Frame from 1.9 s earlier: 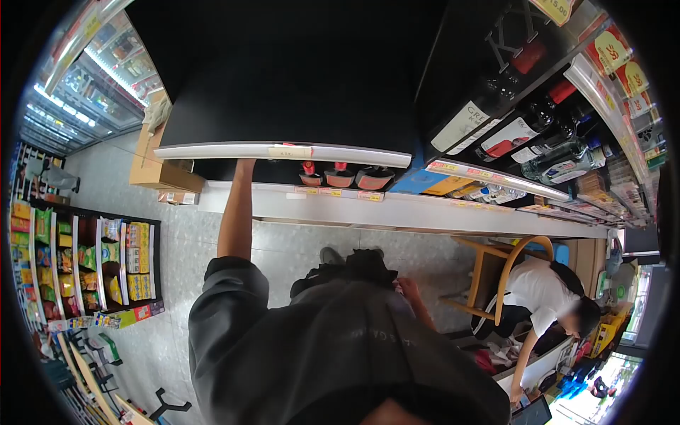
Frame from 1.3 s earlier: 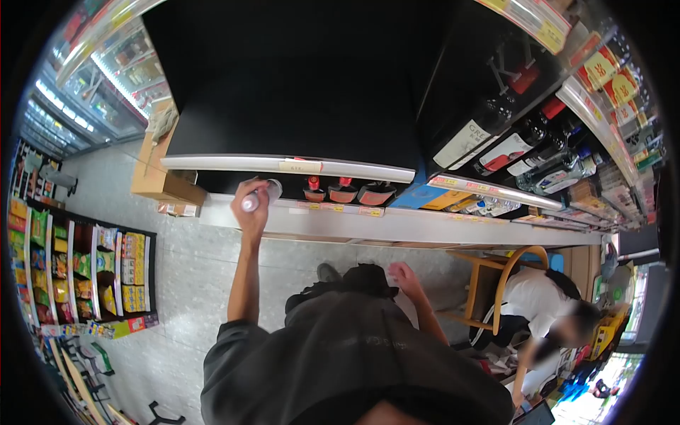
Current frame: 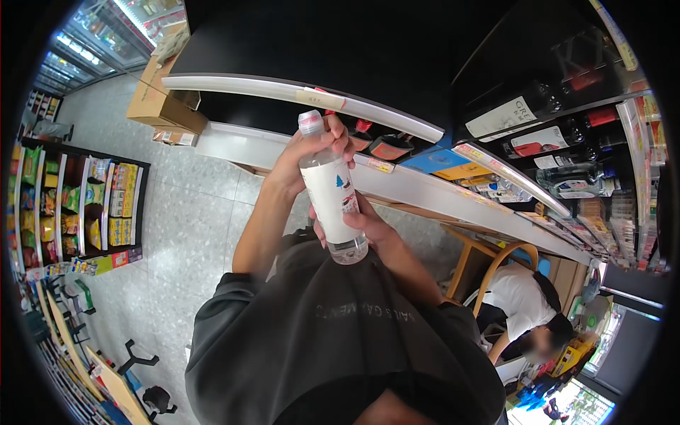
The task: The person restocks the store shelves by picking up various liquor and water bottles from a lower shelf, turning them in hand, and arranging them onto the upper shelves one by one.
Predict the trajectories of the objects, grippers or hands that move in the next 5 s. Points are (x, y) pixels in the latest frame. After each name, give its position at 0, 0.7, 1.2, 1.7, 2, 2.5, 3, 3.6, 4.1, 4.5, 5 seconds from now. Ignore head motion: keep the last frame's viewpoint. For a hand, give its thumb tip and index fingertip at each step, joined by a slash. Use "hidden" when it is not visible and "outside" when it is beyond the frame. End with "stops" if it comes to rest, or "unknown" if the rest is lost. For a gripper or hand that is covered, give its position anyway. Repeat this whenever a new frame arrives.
clear water bottle with white label: (331, 194) (336, 191) (343, 205) (346, 195) (350, 187) (344, 205) (360, 191) (361, 190) (415, 213) (491, 247) (534, 227)
left hand: (326, 140)/(331, 139) (328, 119)/(330, 136) (316, 128)/(325, 143) (330, 127)/(349, 133) (358, 138)/(360, 133) (333, 133)/(339, 144) (358, 130)/(370, 138) (352, 144)/(356, 153) (433, 222)/(430, 213) (498, 254)/(504, 246) (508, 256)/(512, 251)
right hand: (348, 218)/(318, 192) (336, 211)/(333, 182) (376, 214)/(308, 215) (356, 217)/(331, 199) (340, 214)/(349, 183) (349, 233)/(331, 204) (342, 221)/(369, 184) (350, 227)/(380, 191) (392, 239)/(413, 202) (466, 248)/(482, 225) (523, 229)/(535, 219)

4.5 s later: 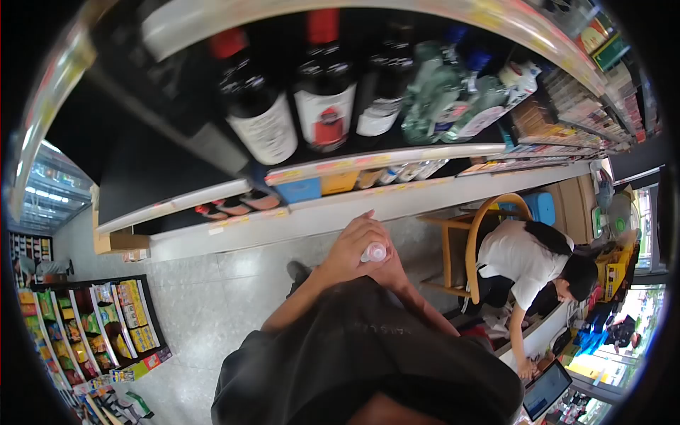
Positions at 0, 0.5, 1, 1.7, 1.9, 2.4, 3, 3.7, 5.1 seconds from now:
clear water bottle with white label: (374, 254) (470, 186) (458, 163) (446, 167) (446, 167) (446, 167) (446, 167) (446, 167) hidden
clear liquor bottle with blue cap: (433, 101) (433, 101) (433, 101) (433, 101) (433, 101) (433, 101) (433, 101) (435, 100) (306, 257)
left hand: (386, 258)/(384, 247) (438, 240)/(442, 231) (432, 234)/(439, 226) (366, 260)/(356, 254) (351, 280)/(342, 282) (353, 275)/(344, 280) (418, 181)/(419, 159) (476, 90)/(471, 79) (260, 226)/(265, 219)
right hand: (354, 264)/(366, 230) (457, 195)/(470, 175) (445, 165)/(455, 152) (439, 216)/(438, 213) (424, 250)/(429, 259) (412, 261)/(412, 260) (428, 231)/(427, 232) (431, 219)/(424, 212) (346, 288)/(306, 266)

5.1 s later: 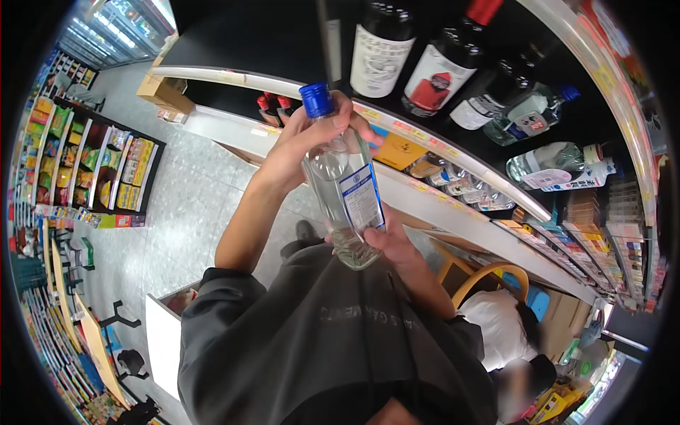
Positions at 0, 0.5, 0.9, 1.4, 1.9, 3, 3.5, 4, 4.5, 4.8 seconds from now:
clear liquor bottle with blue cap: (344, 189) (287, 175) (245, 195) (248, 192) (268, 188) (145, 70) (158, 36) (152, 40) stops
left hand: (344, 119)/(345, 122) (239, 122)/(251, 121) (190, 126)/(193, 141) (191, 134)/(202, 144) (228, 149)/(242, 143) (110, 50)/(118, 56) (145, 7)/(149, 8) (143, 12)/(147, 14) (143, 12)/(127, 11) (138, 15)/(127, 12)
right hand: (371, 233)/(340, 197) (265, 216)/(295, 177) (226, 218)/(238, 189) (212, 230)/(223, 200) (236, 223)/(260, 191) (174, 182)/(166, 166) (167, 223)/(165, 225) (243, 196)/(237, 189) (339, 205)/(347, 200) (362, 258)/(361, 259)

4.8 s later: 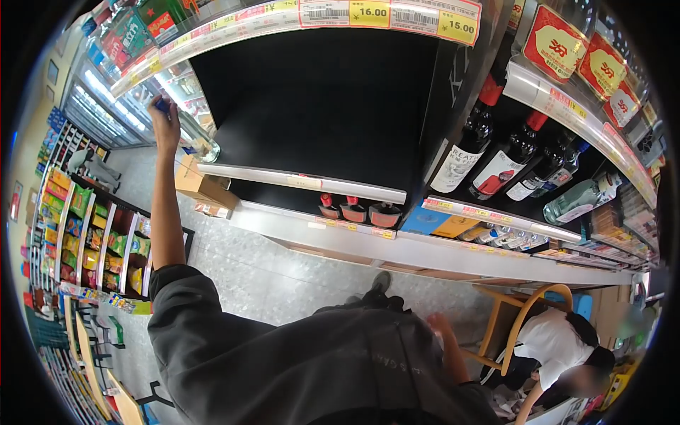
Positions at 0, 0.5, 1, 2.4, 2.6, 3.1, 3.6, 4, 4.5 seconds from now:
clear liquor bottle with blue cap: (562, 170) (562, 170) (562, 170) (546, 165) (549, 169) (579, 242) (535, 286) (517, 291) (510, 279)
left hand: (174, 102)/(160, 96) (183, 134)/(158, 129) (341, 329)/(336, 330) (578, 144)/(565, 139) (577, 154)/(571, 153) (615, 233)/(611, 235) (574, 254)/(572, 263) (561, 263)/(553, 272) (549, 260)/(543, 258)
right hand: (427, 321)/(426, 322) (420, 335)/(423, 334) (413, 340)/(415, 337) (499, 318)/(497, 315) (505, 312)/(503, 309) (558, 285)/(544, 270) (546, 293)/(511, 302) (547, 310)/(523, 299) (520, 311)/(530, 288)

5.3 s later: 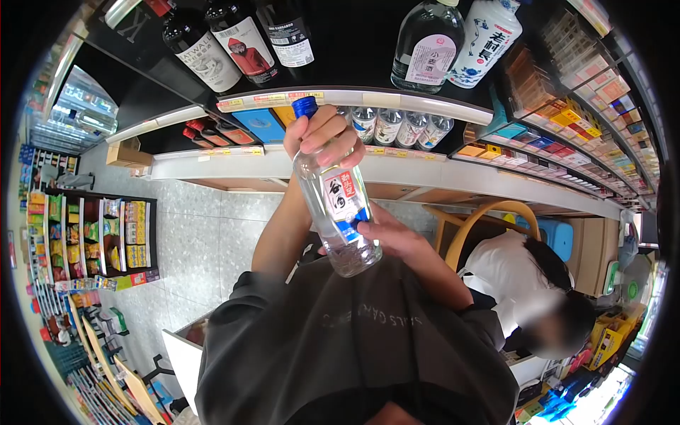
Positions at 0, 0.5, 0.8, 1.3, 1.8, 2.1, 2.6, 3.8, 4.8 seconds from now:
clear liquor bottle with blue cap: (334, 199) (337, 190) (315, 181) (230, 200) (97, 145) (95, 114) (106, 107) (103, 104) (105, 95)
left hand: (302, 119)/(304, 139) (337, 137)/(336, 141) (332, 147)/(329, 143) (225, 183)/(235, 187) (86, 134)/(88, 135) (78, 102)/(82, 101) (92, 90)/(95, 90) (92, 82)/(88, 75) (126, 96)/(126, 97)
right hand: (360, 223)/(329, 203) (338, 227)/(338, 190) (329, 227)/(331, 185) (265, 236)/(268, 200) (200, 188)/(200, 172) (234, 195)/(235, 187) (225, 191)/(226, 183) (220, 201)/(222, 194) (224, 203)/(225, 197)

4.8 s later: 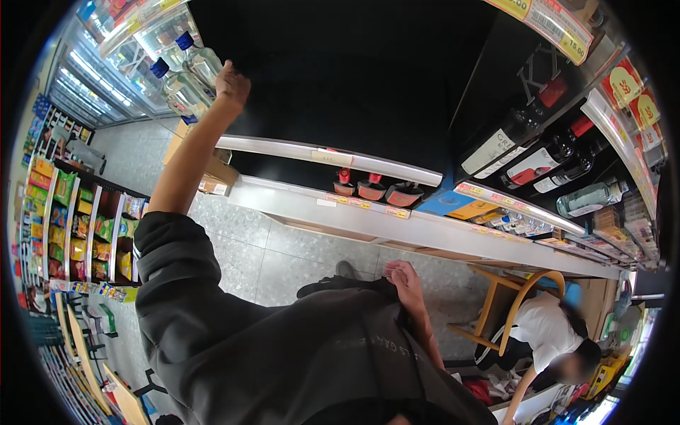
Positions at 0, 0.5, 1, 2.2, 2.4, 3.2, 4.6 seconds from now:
clear liquor bottle with pink label and cream cap: (588, 199) (588, 199) (588, 199) (585, 196) (583, 194) (570, 256) (535, 257)
left hand: (240, 83)/(235, 84) (236, 86)/(226, 91) (283, 157)/(285, 147) (614, 200)/(608, 179) (612, 193)/(604, 188) (615, 229)/(609, 236) (575, 232)/(569, 232)
right hand: (392, 272)/(391, 265) (391, 273)/(389, 266) (400, 275)/(399, 269) (509, 290)/(508, 283) (515, 287)/(514, 281) (582, 271)/(558, 281) (546, 288)/(547, 267)

